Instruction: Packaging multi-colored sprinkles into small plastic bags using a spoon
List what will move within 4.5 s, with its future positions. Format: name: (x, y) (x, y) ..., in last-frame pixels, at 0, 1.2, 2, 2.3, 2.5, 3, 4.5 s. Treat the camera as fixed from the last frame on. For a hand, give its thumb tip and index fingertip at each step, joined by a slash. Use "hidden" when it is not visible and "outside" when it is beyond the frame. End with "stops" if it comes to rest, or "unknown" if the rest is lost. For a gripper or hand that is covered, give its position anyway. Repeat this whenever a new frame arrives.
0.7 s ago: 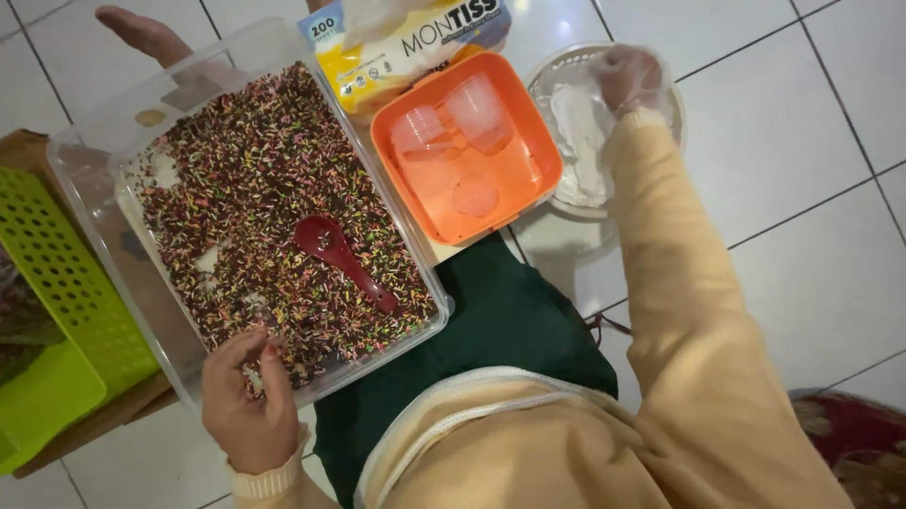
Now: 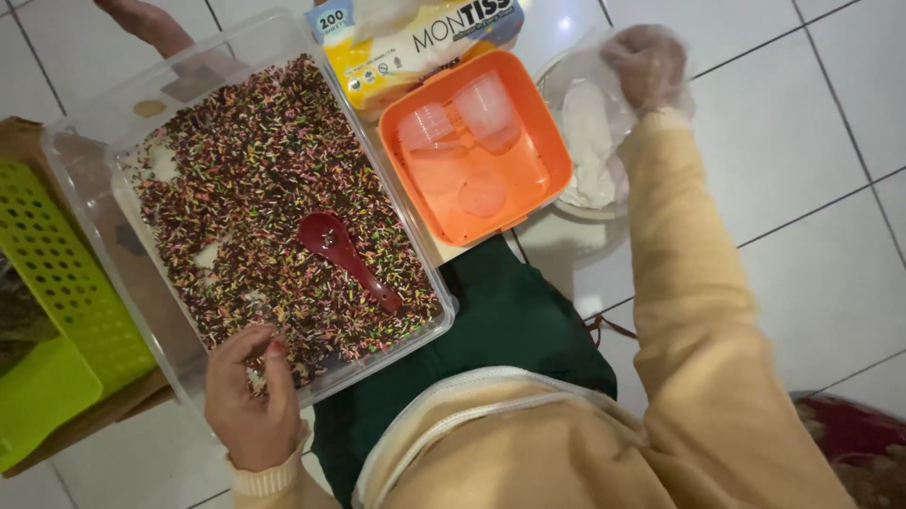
small clear zip bag: (597, 88) (192, 288) (216, 329) (218, 327) (224, 330) (151, 312) (186, 381)
left hand: (269, 345)/(267, 333) (212, 355)/(227, 336) (184, 392)/(192, 371) (144, 390)/(172, 371) (147, 383)/(172, 371) (100, 386)/(123, 381) (257, 384)/(183, 361)
right hand: (609, 48)/(611, 47) (208, 264)/(203, 276) (212, 250)/(219, 260) (236, 208)/(253, 252) (214, 249)/(198, 245) (231, 279)/(247, 293) (188, 365)/(174, 376)

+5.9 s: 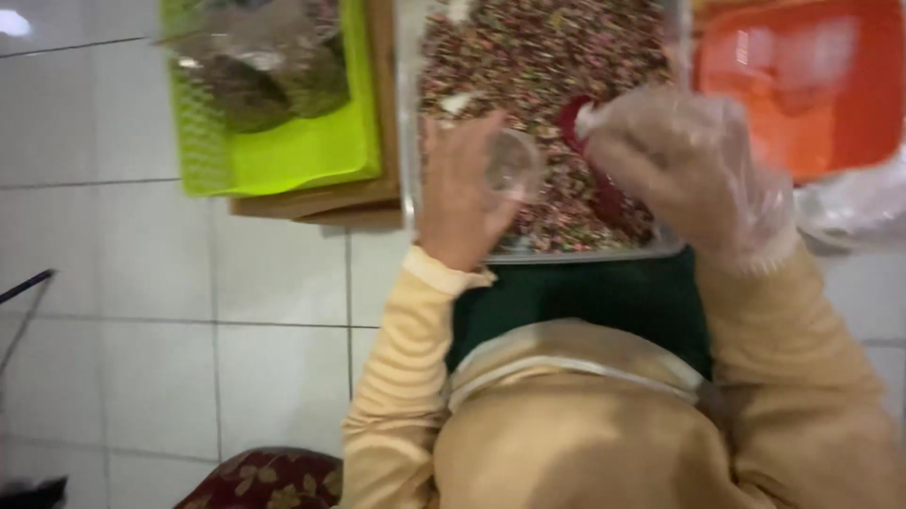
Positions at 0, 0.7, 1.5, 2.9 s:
small clear zip bag: (510, 165) (489, 149) (507, 126) (514, 129)
dark red plastic spoon: (592, 153) (584, 127) (599, 88) (592, 121)
left hand: (526, 184)/(501, 121) (516, 165)/(462, 94) (527, 156)/(489, 81) (524, 151)/(499, 84)
right hand: (587, 153)/(588, 149) (619, 159)/(606, 136) (625, 101)/(628, 86) (619, 126)/(604, 126)

